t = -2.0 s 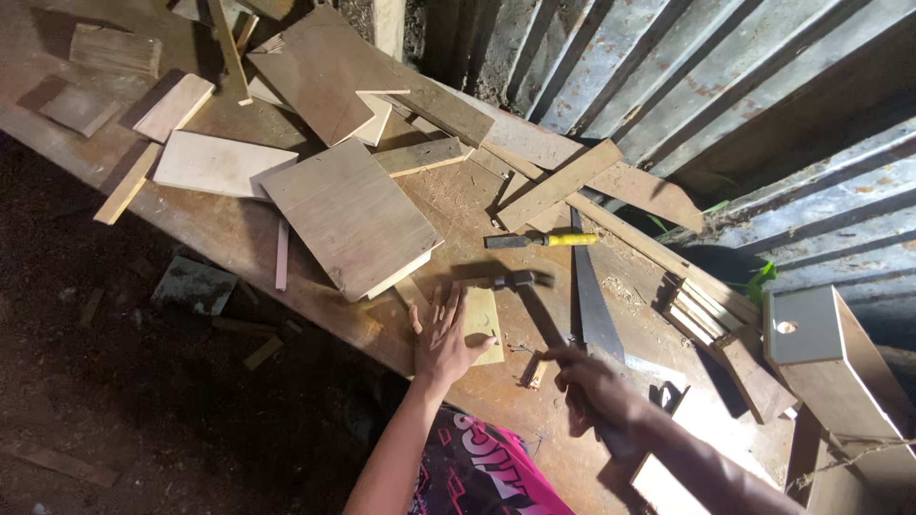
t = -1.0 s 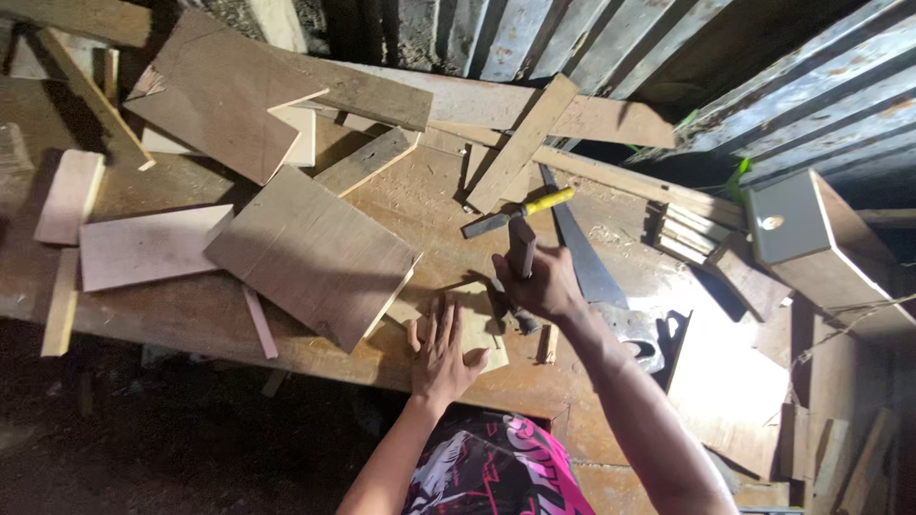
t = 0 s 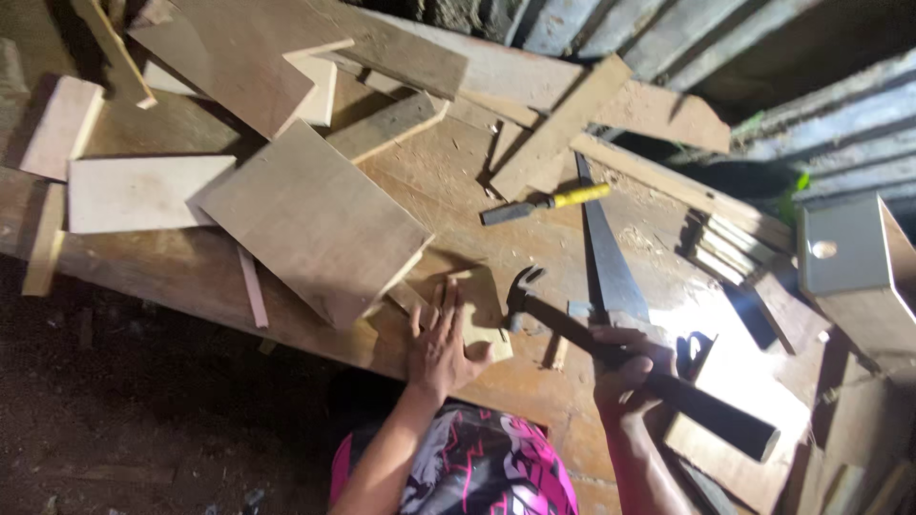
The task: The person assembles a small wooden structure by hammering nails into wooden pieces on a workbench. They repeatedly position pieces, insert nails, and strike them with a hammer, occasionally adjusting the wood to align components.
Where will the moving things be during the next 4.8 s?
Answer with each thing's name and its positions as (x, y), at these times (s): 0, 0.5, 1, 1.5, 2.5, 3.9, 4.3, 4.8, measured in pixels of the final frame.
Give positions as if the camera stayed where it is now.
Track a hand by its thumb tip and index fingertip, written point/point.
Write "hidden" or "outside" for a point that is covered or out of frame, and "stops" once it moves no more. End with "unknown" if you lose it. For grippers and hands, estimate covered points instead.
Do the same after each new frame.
claw hammer: (615, 358) (612, 389) (593, 404) (567, 408) (550, 345) (556, 371) (546, 378) (543, 366)
small yellowish plywood rectangle: (479, 315) (500, 350) stops
small metal nail: (461, 278) hidden hidden hidden hidden (459, 344) (453, 306) (467, 284)
left hand: (490, 349)/(457, 288) (481, 301)/(509, 265) (496, 294)/(510, 295) (499, 299)/(513, 300) (500, 308)/(499, 305) (447, 320)/(445, 321) (450, 307)/(458, 302) (468, 290)/(460, 270)
right hand: (634, 360)/(628, 346) (625, 404)/(619, 380) (580, 419)/(579, 382) (566, 412)/(549, 379) (546, 376)/(555, 332) (544, 379)/(561, 342) (535, 381)/(544, 349) (533, 364)/(539, 339)

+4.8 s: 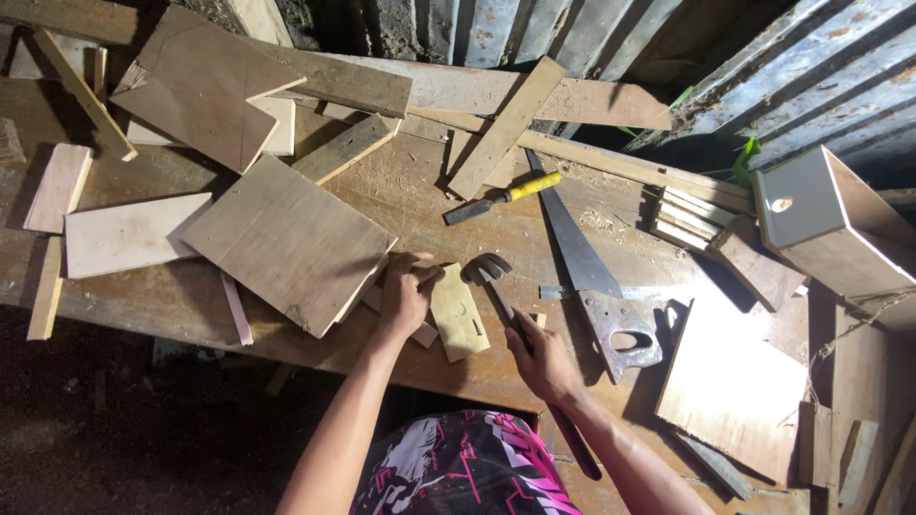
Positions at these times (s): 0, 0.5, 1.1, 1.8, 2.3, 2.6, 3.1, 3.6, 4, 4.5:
claw hammer: (521, 335) (515, 329) (499, 315) (499, 315) (486, 297) (483, 295) (479, 290) (467, 299) (507, 313) (544, 316)
small yellowish plywood rectangle: (457, 312) (457, 312) (457, 312) (446, 308) (440, 296) (440, 298) (437, 296) (441, 297) (447, 290) (466, 256)
small metal nail: (438, 269) (443, 269) (433, 271) (419, 271) (407, 272) (397, 272) stops
left hand: (441, 276)/(431, 258) (430, 270)/(433, 267) (436, 281)/(440, 271) (466, 323)/(428, 271) (463, 339)/(439, 285) (463, 342)/(440, 284) (462, 339)/(439, 284) (465, 340)/(439, 282) (483, 308)/(416, 274) (455, 282)/(459, 241)
right hand: (509, 333)/(514, 311) (506, 333)/(510, 308) (492, 325)/(497, 298) (494, 323)/(499, 299) (486, 309)/(488, 287) (479, 303)/(483, 281) (477, 298)/(482, 278) (467, 315)/(468, 284) (498, 318)/(505, 299) (530, 312)/(534, 301)

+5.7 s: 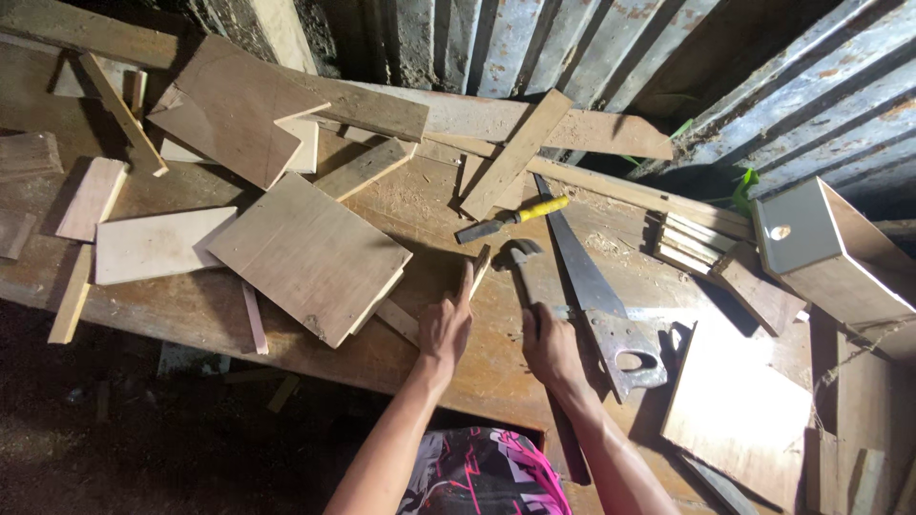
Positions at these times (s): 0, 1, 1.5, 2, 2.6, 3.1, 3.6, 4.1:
claw hammer: (537, 315) (525, 326) (515, 343) (514, 338) (509, 333) (487, 316) (495, 316) (543, 322)
small yellowish plywood rectangle: (479, 272) (473, 300) (468, 300) (469, 301) (462, 296) (466, 295) (476, 295) (471, 285)
left hand: (460, 305)/(463, 259) (474, 329)/(455, 296) (473, 324)/(453, 292) (479, 327)/(446, 285) (475, 318)/(453, 301) (473, 324)/(451, 332) (455, 304)/(463, 321) (482, 324)/(437, 272)
right hand: (531, 310)/(534, 312) (521, 304)/(518, 320) (513, 311)/(501, 321) (510, 300)/(500, 320) (507, 339)/(509, 333) (488, 323)/(488, 311) (492, 325)/(496, 297) (534, 325)/(541, 303)

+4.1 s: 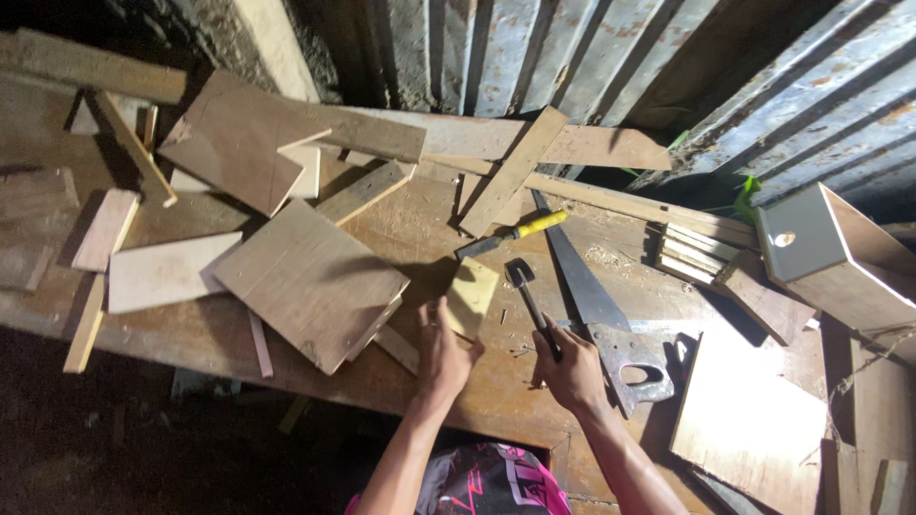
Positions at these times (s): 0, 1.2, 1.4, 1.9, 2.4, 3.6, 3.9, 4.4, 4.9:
claw hammer: (544, 332) (522, 332) (521, 330) (523, 332) (517, 351) (513, 347) (513, 349) (510, 354) (546, 356)
small yellowish plywood rectangle: (471, 296) (462, 285) (459, 299) (469, 305) (484, 310) (479, 303) (481, 310) (482, 311) (482, 319)
left hand: (483, 335)/(437, 285) (444, 332)/(454, 286) (469, 344)/(420, 284) (475, 327)/(443, 285) (494, 330)/(465, 312) (496, 328)/(463, 304) (488, 334)/(462, 305) (487, 334)/(461, 309) (470, 301)/(452, 276)
right hand: (534, 335)/(541, 313) (514, 325)/(519, 325) (515, 322)/(518, 321) (527, 306)/(522, 329) (526, 310)/(510, 325) (522, 309)/(510, 325) (517, 313)/(505, 325) (513, 313)/(504, 329) (543, 346)/(547, 348)

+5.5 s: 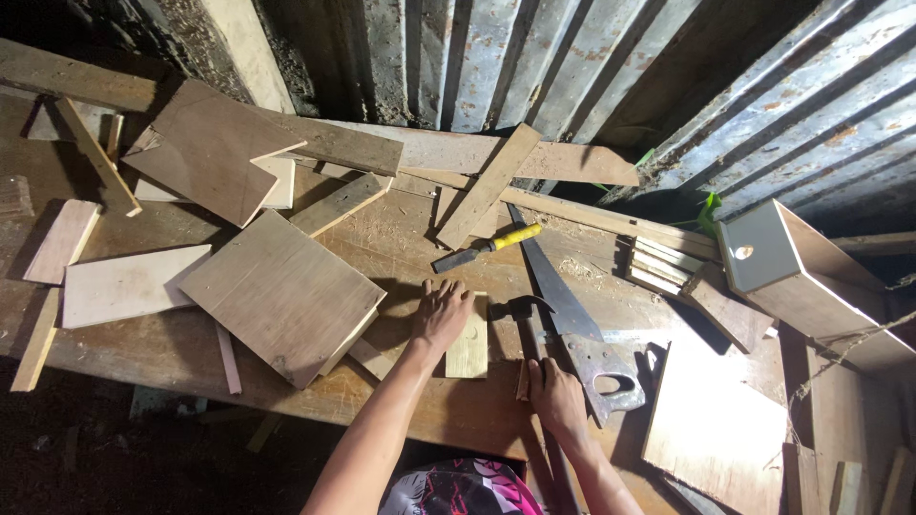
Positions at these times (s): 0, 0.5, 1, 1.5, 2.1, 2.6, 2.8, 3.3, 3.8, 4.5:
small yellowish plywood rectangle: (467, 338) (479, 325) (506, 349) (616, 338) (607, 361) (578, 412) (513, 399) (480, 368) (520, 394) (453, 355)
small metal nail: hidden hidden hidden hidden hidden (488, 339) hidden hidden hidden (443, 316)
left hand: (460, 306)/(472, 285) (467, 313)/(473, 301) (486, 323)/(493, 341) (412, 316)/(422, 334) (459, 302)/(465, 300) (485, 343)/(476, 343) (477, 336)/(471, 335) (459, 327)/(465, 324) (470, 330)/(472, 329) (443, 316)/(445, 310)
right hand: (533, 362)/(539, 375) (469, 382)/(522, 311) (507, 389)/(486, 334) (625, 351)/(589, 316) (629, 368)/(578, 341) (578, 416)/(541, 412) (528, 398)/(519, 402) (488, 366)/(484, 402) (535, 401)/(518, 421) (496, 372)/(520, 376)

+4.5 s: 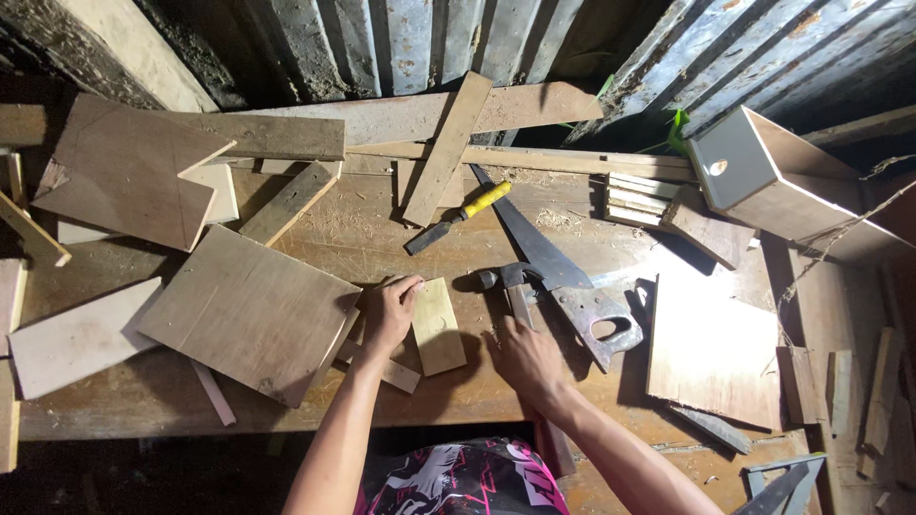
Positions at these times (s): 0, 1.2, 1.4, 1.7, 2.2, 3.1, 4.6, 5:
claw hammer: (525, 336) (530, 356) (501, 350) (468, 354) (456, 358) (467, 364) (480, 389) (453, 346)
left hand: (420, 285)/(420, 279) (424, 282)/(424, 277) (419, 283)/(419, 279) (423, 284)/(422, 283) (425, 286)/(426, 281) (447, 315)/(422, 287) (462, 330)/(406, 288) (461, 330)/(402, 288)
right hand: (483, 332)/(508, 329) (518, 341)/(530, 332) (502, 348)/(511, 338) (484, 349)/(492, 336) (481, 350)/(490, 337) (487, 347)/(495, 331) (497, 354)/(513, 318) (501, 297)/(493, 274)

